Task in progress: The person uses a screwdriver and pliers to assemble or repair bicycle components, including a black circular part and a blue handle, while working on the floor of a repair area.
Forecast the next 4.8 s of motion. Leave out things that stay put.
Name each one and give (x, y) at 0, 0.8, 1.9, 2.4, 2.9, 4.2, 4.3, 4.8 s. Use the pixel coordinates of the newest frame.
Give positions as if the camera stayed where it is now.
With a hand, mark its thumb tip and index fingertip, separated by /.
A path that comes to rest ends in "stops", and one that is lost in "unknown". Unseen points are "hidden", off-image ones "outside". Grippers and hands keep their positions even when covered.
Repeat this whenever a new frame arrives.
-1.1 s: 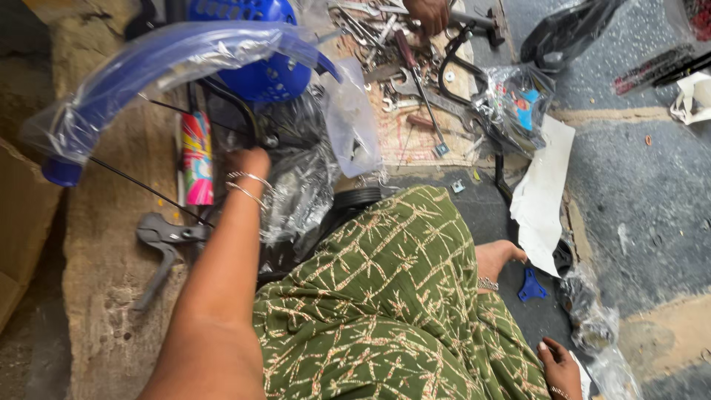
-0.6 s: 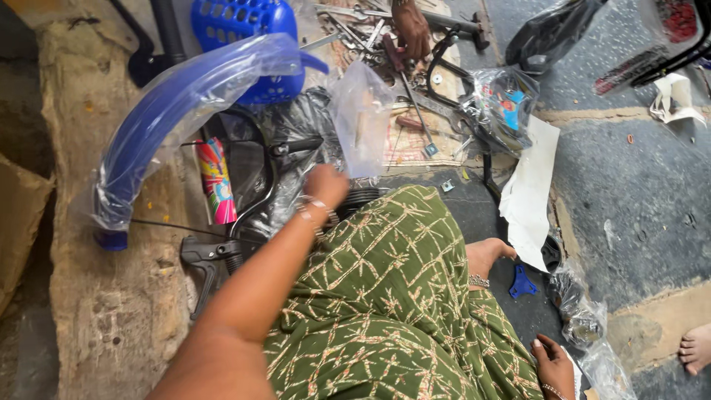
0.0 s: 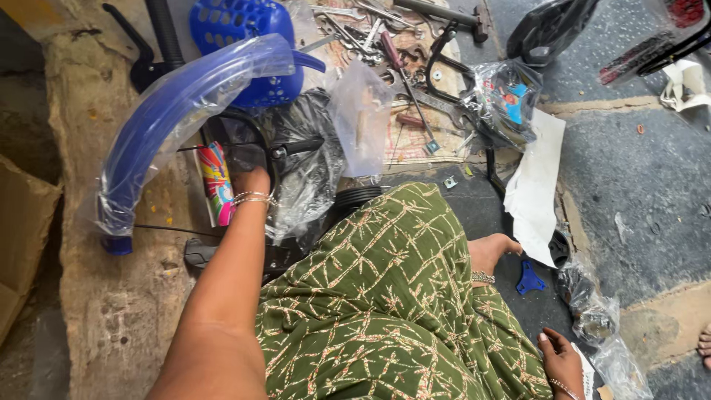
black handlebar assembly with blue mudguard and colorful pad: (228, 120) (264, 125) (291, 157) (295, 151) (295, 151) (295, 151) (295, 151) hidden
small purple and white box: hidden hidden hidden hidden hidden (520, 352) (517, 351) (581, 394)
left hand: (257, 168)/(236, 176) (289, 165)/(268, 166) (304, 155)/(294, 148) (294, 153)/(283, 148) (295, 155)/(283, 153) (503, 336)/(524, 291) (494, 348)/(508, 290) (487, 315)/(500, 285)
right hand: (538, 325)/(540, 320) (532, 323)/(536, 317) (515, 341)/(521, 336) (513, 345)/(518, 340) (511, 343)/(517, 337) (533, 364)/(528, 343) (534, 363)/(524, 338) outside

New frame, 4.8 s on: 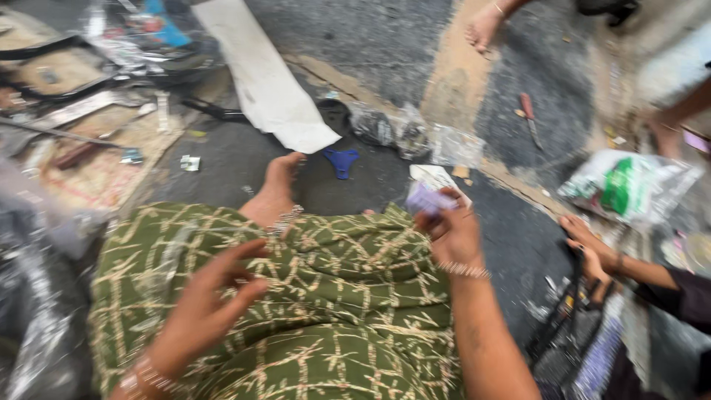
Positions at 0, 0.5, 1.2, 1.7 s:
small purple and white box: (429, 200) (486, 259) (484, 261) hidden
left hand: (268, 285)/(262, 241) (208, 289)/(202, 255) (200, 288)/(194, 252) (208, 277)/(178, 242)
right hand: (443, 206)/(446, 194) (496, 251)/(488, 247) (506, 224)/(500, 221) (329, 151)/(331, 141)

